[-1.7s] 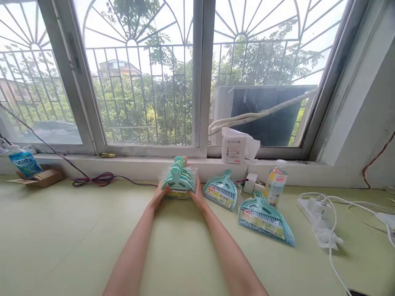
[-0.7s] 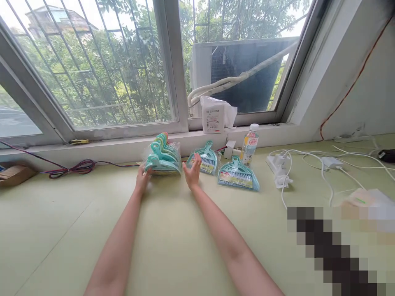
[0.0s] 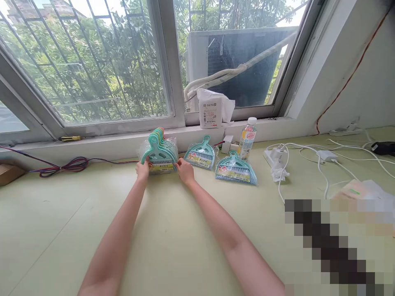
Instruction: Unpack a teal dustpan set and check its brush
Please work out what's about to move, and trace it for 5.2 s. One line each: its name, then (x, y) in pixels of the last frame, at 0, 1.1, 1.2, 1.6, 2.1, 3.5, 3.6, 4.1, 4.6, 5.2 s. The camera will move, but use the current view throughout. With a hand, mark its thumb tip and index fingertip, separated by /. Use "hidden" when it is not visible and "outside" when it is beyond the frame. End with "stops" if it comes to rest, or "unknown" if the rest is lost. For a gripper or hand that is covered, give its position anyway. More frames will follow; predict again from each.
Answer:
teal dustpan: (201, 155) (196, 154) (192, 163) (204, 194) (186, 174) (204, 178) (204, 178) (196, 184) (216, 196) (220, 203)
small teal hand brush: (202, 153) (197, 152) (192, 161) (203, 192) (185, 173) (202, 177) (203, 177) (197, 186) (217, 197) (219, 204)
yellow printed label card: (199, 160) (198, 162) (195, 172) (210, 207) (201, 186) (226, 184) (225, 184) (223, 188) (275, 185) (277, 185)
clear plastic bag: (201, 156) (197, 156) (193, 165) (206, 199) (186, 179) (166, 201) (170, 205) stops
right hand: (176, 162)/(177, 165) (217, 153)/(216, 148) (217, 161)/(216, 157) (225, 184)/(224, 177) (204, 192)/(204, 189) (225, 181)/(223, 180) (224, 182)/(222, 180) (220, 188)/(221, 195) (239, 173)/(231, 185) (217, 191)/(219, 193)

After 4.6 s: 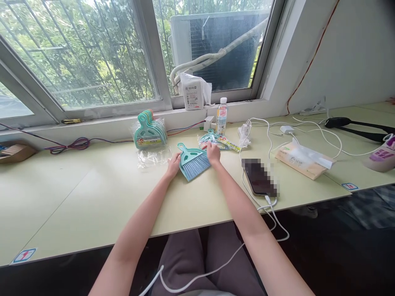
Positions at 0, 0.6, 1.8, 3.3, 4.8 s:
teal dustpan: (193, 162) (197, 167) (163, 158) (188, 156) (195, 170)
small teal hand brush: (194, 163) (195, 168) (200, 147) (201, 163) (197, 172)
left hand: (181, 156)/(184, 153) (172, 158)/(172, 156) (151, 155)/(154, 157) (174, 160)/(177, 158) (178, 164)/(183, 164)
right hand: (206, 140)/(202, 150) (191, 155)/(194, 158) (197, 136)/(196, 142) (193, 159)/(195, 158) (188, 165)/(190, 163)

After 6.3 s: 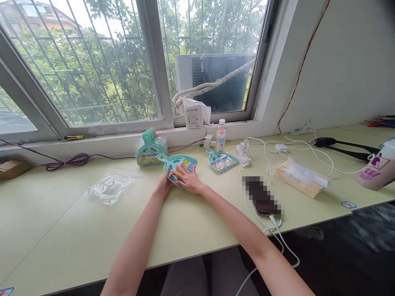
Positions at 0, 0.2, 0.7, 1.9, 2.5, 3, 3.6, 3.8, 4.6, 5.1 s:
teal dustpan: (180, 169) (180, 167) (176, 165) (182, 166) (190, 166) (198, 160) (189, 176) (190, 174) (188, 165) (196, 160)
small teal hand brush: (178, 168) (179, 166) (175, 164) (181, 165) (189, 164) (197, 158) (188, 175) (188, 174) (187, 164) (195, 159)
yellow printed label card: (183, 169) (184, 168) (183, 169) (186, 172) (193, 170) (200, 165) (194, 176) (195, 175) (194, 171) (200, 167)
clear plastic bag: (110, 187) (110, 187) (110, 187) (110, 187) (116, 176) (155, 159) (147, 172) (154, 169) (171, 155) (184, 158)
left hand: (171, 166)/(177, 166) (171, 166)/(175, 165) (178, 173)/(175, 169) (165, 164)/(171, 167) (126, 180)/(131, 175) (161, 172)/(164, 165) (155, 180)/(159, 176) (161, 174)/(165, 168) (175, 165)/(178, 162) (199, 180)/(201, 171)
right hand: (175, 179)/(170, 170) (177, 178)/(173, 171) (188, 168)/(194, 161) (186, 172)/(188, 171) (193, 170)/(196, 169) (198, 164)/(202, 162) (194, 177)/(195, 174) (194, 176)/(196, 173) (192, 170)/(194, 170) (200, 166)/(201, 165)

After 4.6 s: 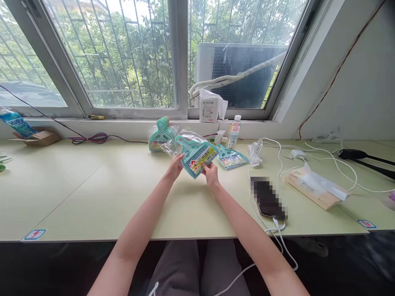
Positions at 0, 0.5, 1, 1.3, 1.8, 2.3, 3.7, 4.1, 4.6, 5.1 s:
teal dustpan: (197, 155) (206, 152) (209, 151) (201, 151) (204, 156) (199, 153) (188, 153) (191, 158) (198, 160) (200, 155)
small teal hand brush: (197, 154) (205, 150) (208, 149) (200, 150) (204, 155) (198, 152) (187, 152) (190, 157) (197, 159) (200, 153)
yellow printed label card: (203, 160) (210, 157) (213, 156) (206, 159) (205, 165) (202, 160) (190, 158) (192, 162) (198, 167) (199, 163)
clear plastic bag: (182, 143) (194, 147) (198, 147) (193, 148) (204, 155) (199, 150) (188, 156) (190, 159) (197, 161) (200, 157)
left hand: (185, 153)/(188, 151) (207, 170)/(209, 163) (207, 168)/(209, 160) (198, 162)/(197, 155) (199, 168)/(200, 159) (194, 164)/(194, 156) (181, 161)/(183, 158) (184, 166)/(187, 163) (190, 170)/(194, 167) (189, 162)/(190, 158)
right hand: (201, 161)/(202, 161) (209, 157)/(210, 157) (210, 157)/(212, 157) (204, 160)/(205, 159) (215, 156)/(216, 159) (209, 157)/(209, 155) (211, 163)/(211, 154) (208, 161)/(205, 159) (209, 161)/(214, 153) (209, 163)/(212, 159)

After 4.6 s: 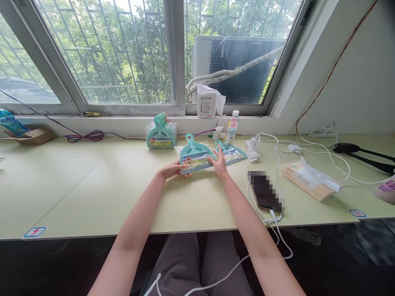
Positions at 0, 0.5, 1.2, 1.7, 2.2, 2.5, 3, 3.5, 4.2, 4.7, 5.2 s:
teal dustpan: (196, 156) (198, 151) (174, 145) (156, 138) stops
small teal hand brush: (196, 155) (198, 149) (174, 143) (156, 137) (157, 135) (157, 134) (158, 135) (159, 134) (159, 134) (159, 134) hidden
yellow printed label card: (197, 163) (197, 159) (175, 151) (157, 144) (158, 144) (157, 143) (159, 143) (159, 143) (159, 143) (159, 143) hidden
clear plastic bag: (195, 157) (198, 153) (175, 146) (157, 139) stops
teal dustpan and brush set with label: (232, 154) (232, 154) (232, 154) (232, 154) (232, 154) (232, 154) (232, 154) (231, 153) (197, 151) (190, 152) (187, 157)
clear plastic bag: (233, 155) (233, 155) (233, 155) (233, 155) (233, 155) (233, 155) (233, 155) (231, 154) (201, 151) (192, 152) (182, 153)
left hand: (189, 166)/(192, 163) (187, 158)/(188, 155) (150, 148)/(147, 144) (147, 147)/(147, 148) (149, 149)/(148, 144) (149, 145)/(148, 146) (150, 146)/(145, 149) (150, 151)/(142, 147) (192, 151)/(190, 151) (178, 154)/(181, 152) (171, 150)/(173, 151)
right hand: (207, 157)/(212, 149) (207, 159)/(210, 155) (186, 151)/(187, 148) (169, 145)/(171, 140) (170, 144)/(172, 143) (168, 144)/(171, 142) (171, 144)/(172, 145) (217, 152)/(216, 146) (188, 158)/(189, 150) (198, 156)/(200, 155) (195, 157)/(199, 154)

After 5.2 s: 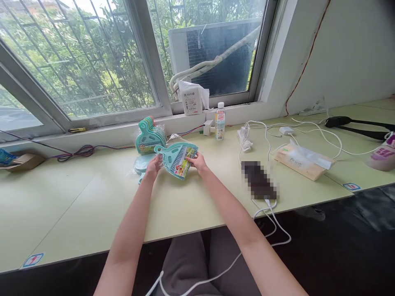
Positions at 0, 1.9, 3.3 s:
clear plastic bag: (142, 166) (150, 162) hidden
teal dustpan and brush set with label: (178, 159) (209, 152) (203, 156)
clear plastic bag: (169, 156) (93, 196) (93, 196)
left hand: (161, 155)/(164, 155) (150, 174)/(141, 163) unknown
right hand: (185, 158)/(190, 153) (214, 152)/(224, 146) (210, 154)/(218, 147)

